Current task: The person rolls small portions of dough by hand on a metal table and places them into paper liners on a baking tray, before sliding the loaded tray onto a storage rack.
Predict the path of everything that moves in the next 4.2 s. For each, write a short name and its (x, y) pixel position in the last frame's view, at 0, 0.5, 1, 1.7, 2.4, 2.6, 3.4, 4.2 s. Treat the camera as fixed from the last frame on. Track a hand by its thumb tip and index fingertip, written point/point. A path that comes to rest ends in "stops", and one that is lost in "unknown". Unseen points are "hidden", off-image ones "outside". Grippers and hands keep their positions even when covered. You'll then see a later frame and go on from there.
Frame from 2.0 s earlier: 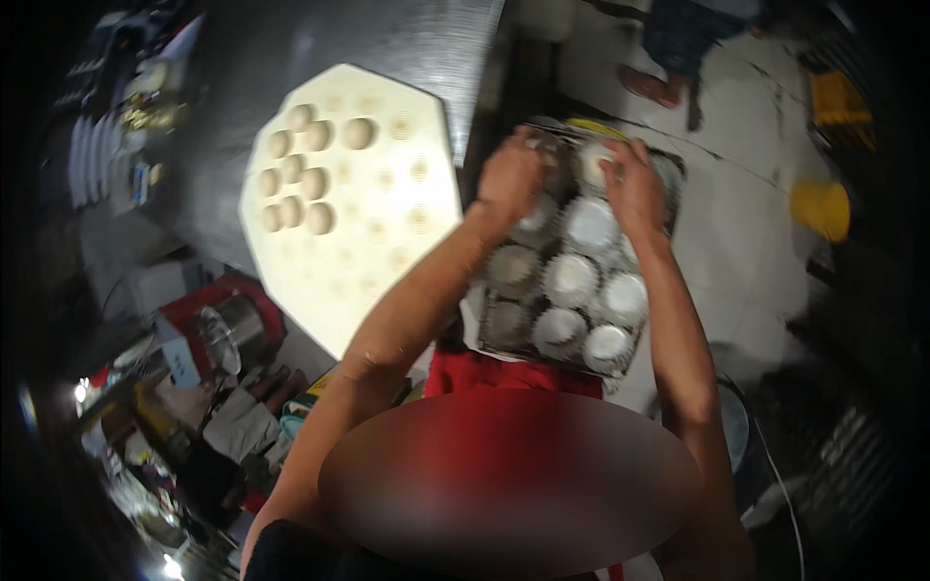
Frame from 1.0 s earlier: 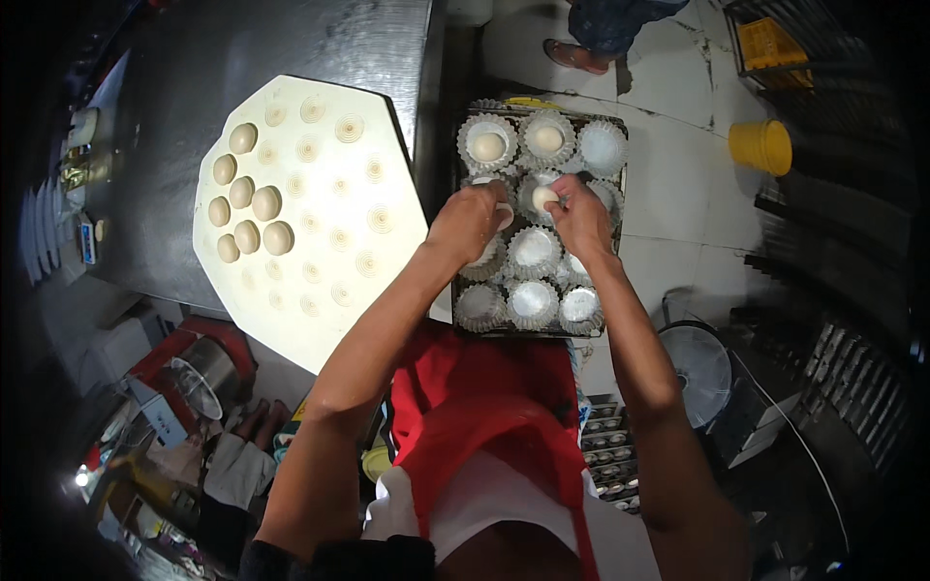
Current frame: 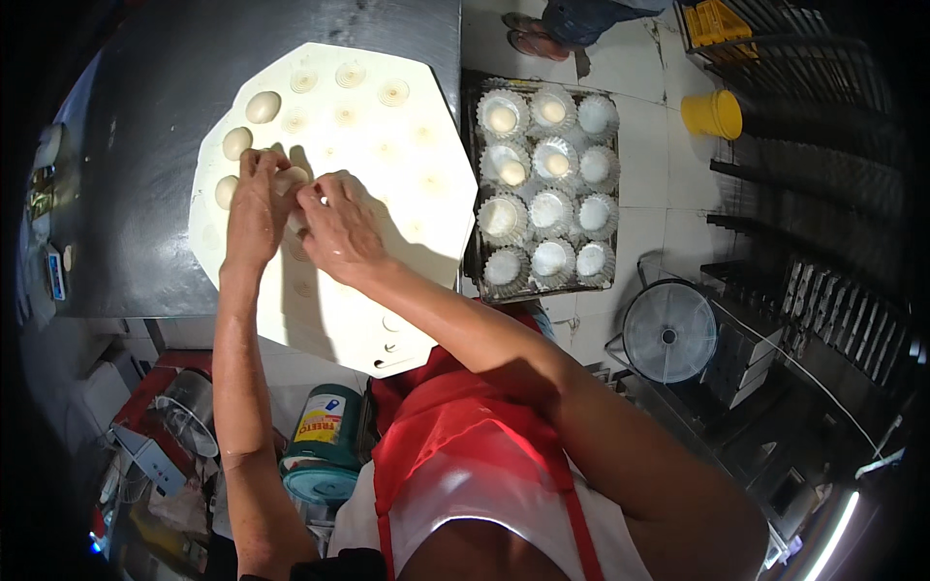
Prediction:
dough ball: (291, 180) (525, 220) (504, 221) stops
dough ball: (461, 204) (549, 210) stops
dough ball: (263, 106) (263, 106) (263, 106) (263, 106) (557, 136) (593, 173) hidden (597, 168)
dough ball: (267, 159) (267, 159) (267, 159) (267, 159) (405, 153) (533, 176) hidden (593, 110)
dough ball: (237, 142) (237, 142) (237, 142) (237, 142) (237, 142) (237, 142) (237, 142) (557, 180)
dough ball: (245, 226) (245, 226) (245, 226) (245, 226) (245, 226) (245, 226) (245, 226) (415, 268)
left hand: (291, 180)/(286, 152) (523, 226)/(528, 208) (499, 203)/(495, 178) (426, 177)/(422, 151) (418, 166)/(400, 137) (542, 183)/(532, 160) (346, 243)/(340, 226) (421, 277)/(407, 254)
right hand: (310, 229)/(309, 195) (549, 220)/(552, 203) (507, 166)/(500, 153) (437, 111)/(435, 105) (552, 145)/(564, 126) (596, 181)/(598, 166) (557, 116)/(555, 106) (544, 187)/(565, 164)

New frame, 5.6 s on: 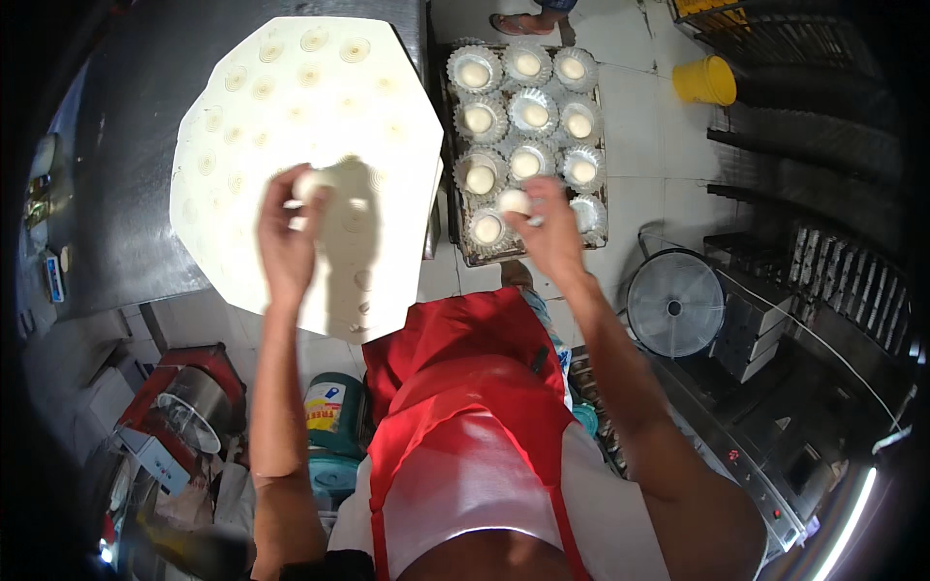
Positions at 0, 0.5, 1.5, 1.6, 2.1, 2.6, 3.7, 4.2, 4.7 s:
baking tray with fluted cups: (527, 148) (527, 148) (524, 153) (516, 152) (548, 146) (561, 145) (556, 156) (572, 162) (546, 204)
dough ball: (310, 186) (398, 196) (519, 217) stops
dough ball: (514, 203) (561, 227) stops
left hand: (319, 191)/(307, 171) (550, 240)/(541, 225) (442, 210)/(442, 218) (428, 212)/(430, 228) (426, 207)/(430, 208) (419, 143)/(456, 153) (473, 79)/(480, 100) (487, 105)/(497, 127) (460, 175)/(464, 174)
right hand: (507, 216)/(519, 191) (571, 228)/(570, 218) (602, 193)/(591, 192) (599, 189)/(587, 188) (624, 201)/(607, 205) (616, 242)/(599, 235) (550, 279)/(538, 270) (562, 301)/(574, 284) (591, 314)/(581, 291)

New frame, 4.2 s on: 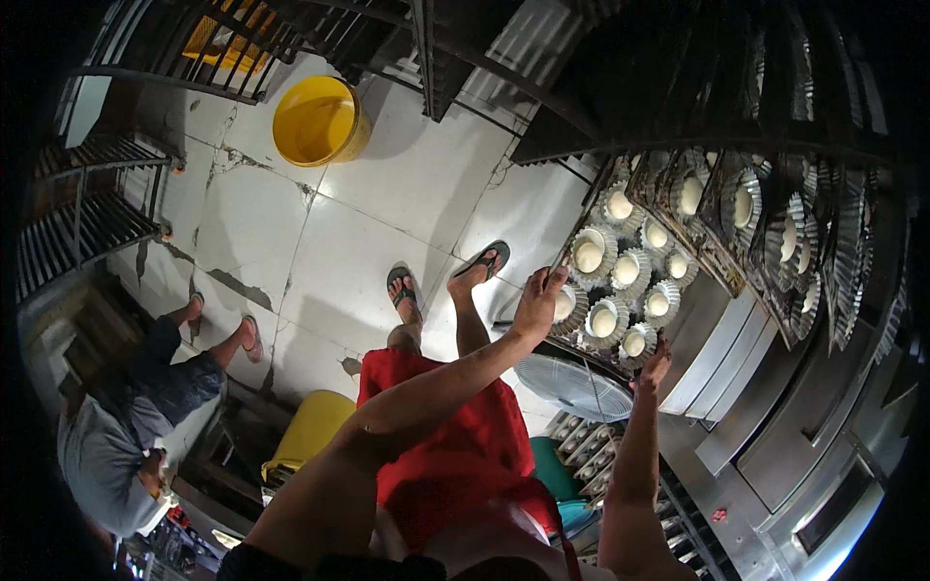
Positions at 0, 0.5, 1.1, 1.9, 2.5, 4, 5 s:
baking tray with fluted cups: (628, 264) (619, 301) (613, 314) (637, 302) (642, 279) (639, 295) (630, 293)
left hand: (558, 266)/(554, 268) (562, 322)/(550, 316) (477, 364)/(484, 349) (384, 409)/(378, 398) (407, 423)/(387, 410) (413, 439)/(398, 427) (490, 305)/(489, 284)
right hand: (657, 345)/(656, 328) (675, 337)/(655, 326) (630, 358)/(618, 340) (646, 347)/(644, 335) (657, 311)/(651, 298) (655, 334)/(646, 323) (632, 338)/(626, 331)

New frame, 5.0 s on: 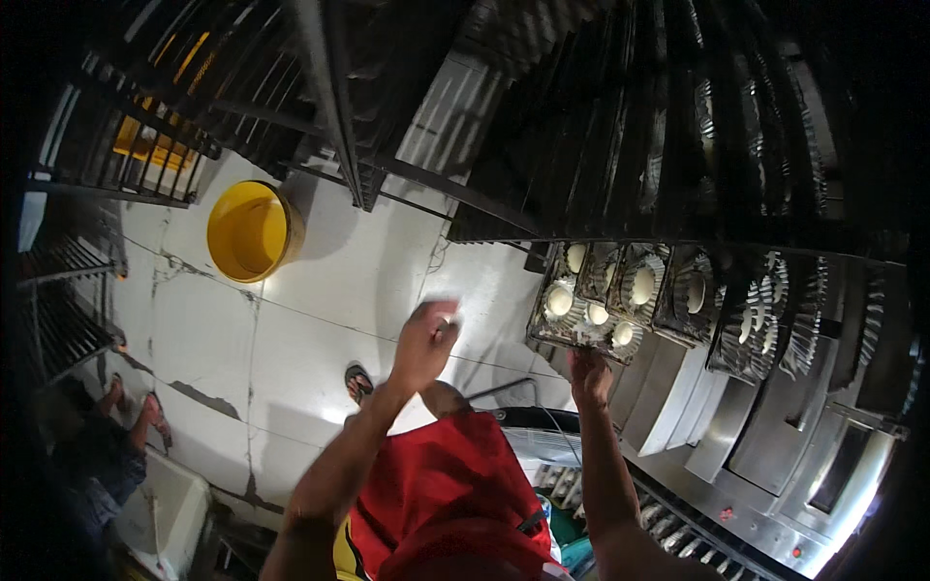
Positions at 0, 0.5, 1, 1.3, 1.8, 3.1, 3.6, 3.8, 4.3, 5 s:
baking tray with fluted cups: (587, 305) (546, 323) (536, 373) (529, 374) (529, 378) (549, 392) (556, 381) (556, 351) hidden hidden
left hand: (450, 323)/(448, 303) (535, 80)/(552, 80) (571, 60)/(590, 75) (576, 75)/(580, 60) (566, 59)/(583, 57) (595, 75)/(593, 85) (588, 85)/(590, 86) (570, 80)/(573, 81) (482, 435)/(466, 393) outside
right hand: (593, 347)/(587, 340) (583, 364)/(579, 358) (576, 384)/(573, 378) (577, 380)/(572, 376) (581, 379)/(576, 376) (596, 401)/(590, 399) (606, 389)/(599, 387) (611, 358)/(602, 354) (473, 363)/(431, 382) outside

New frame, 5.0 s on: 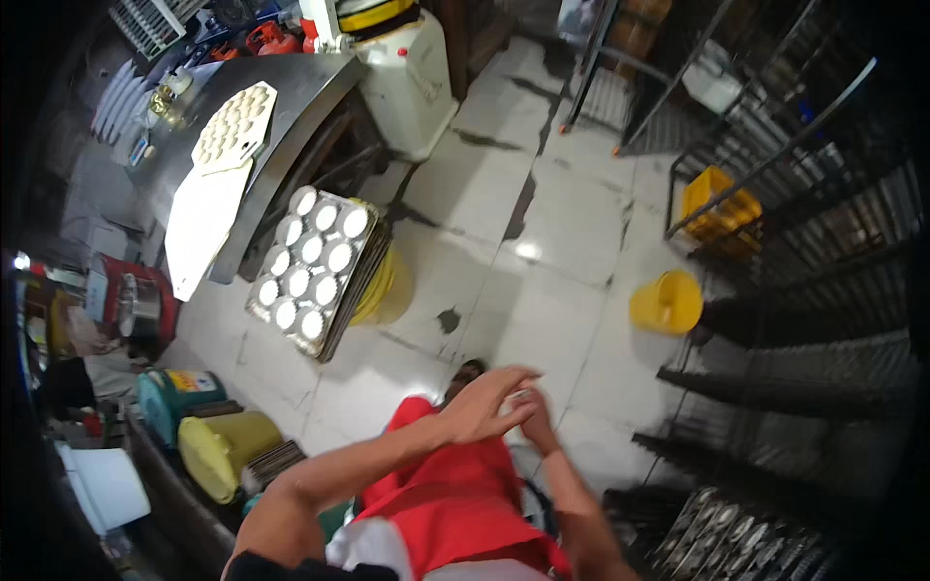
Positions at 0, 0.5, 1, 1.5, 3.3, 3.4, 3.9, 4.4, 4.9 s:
left hand: (541, 413)/(544, 375) (320, 434)/(316, 425) (255, 430)/(258, 431) (242, 458)/(243, 458) (136, 285)/(137, 256) (141, 283)/(142, 254) (197, 208)/(204, 196) (194, 195)/(199, 184) (166, 314)/(169, 312)
right hand: (513, 401)/(511, 383) (393, 412)/(395, 407) (315, 376)/(321, 371) (277, 176)/(282, 172) (169, 248)/(166, 259) (167, 243)/(163, 254) (223, 200)/(231, 196) (228, 201)/(236, 199) (160, 241)/(162, 241)

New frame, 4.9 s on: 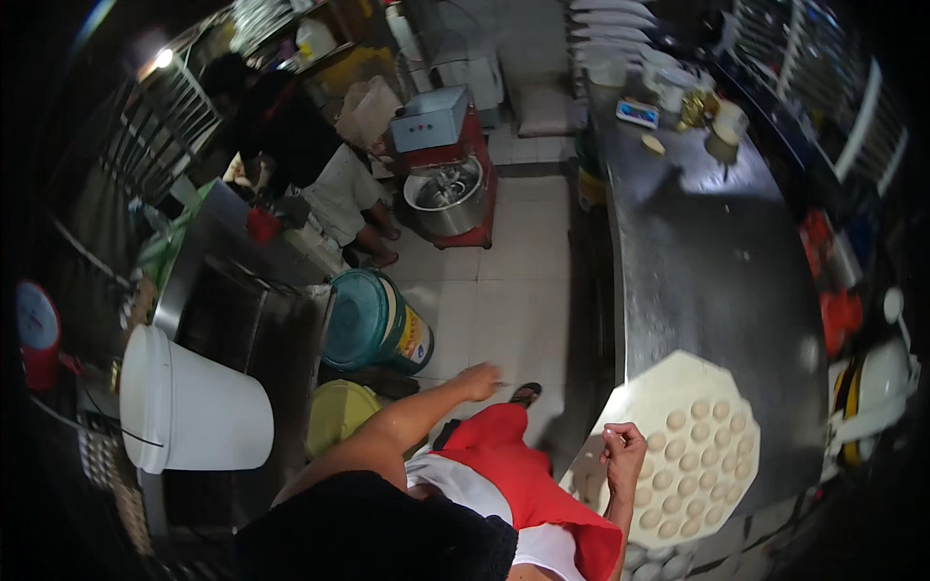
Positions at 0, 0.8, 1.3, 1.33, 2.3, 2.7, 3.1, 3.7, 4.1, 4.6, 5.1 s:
scrap of dough: (652, 144) (652, 144) (650, 154) (647, 151) (699, 181) stops
left hand: (489, 390)/(491, 384) (448, 291)/(447, 295) (438, 236)/(436, 238) (444, 222)/(442, 225) (644, 154)/(648, 157) (596, 254)/(597, 262) (646, 342)/(658, 345) (676, 384)/(673, 357) (679, 370)/(663, 343) (700, 481)/(715, 477) (655, 447)/(666, 447)
right hand: (604, 431)/(604, 430) (633, 267)/(671, 272) (645, 164)/(657, 155) (646, 162)/(654, 154) (496, 301)/(497, 302) (450, 339)/(450, 335) (468, 412)/(469, 411) (618, 562)/(613, 556) (694, 512)/(682, 536) (710, 506)/(723, 504) (766, 503)/(764, 487)

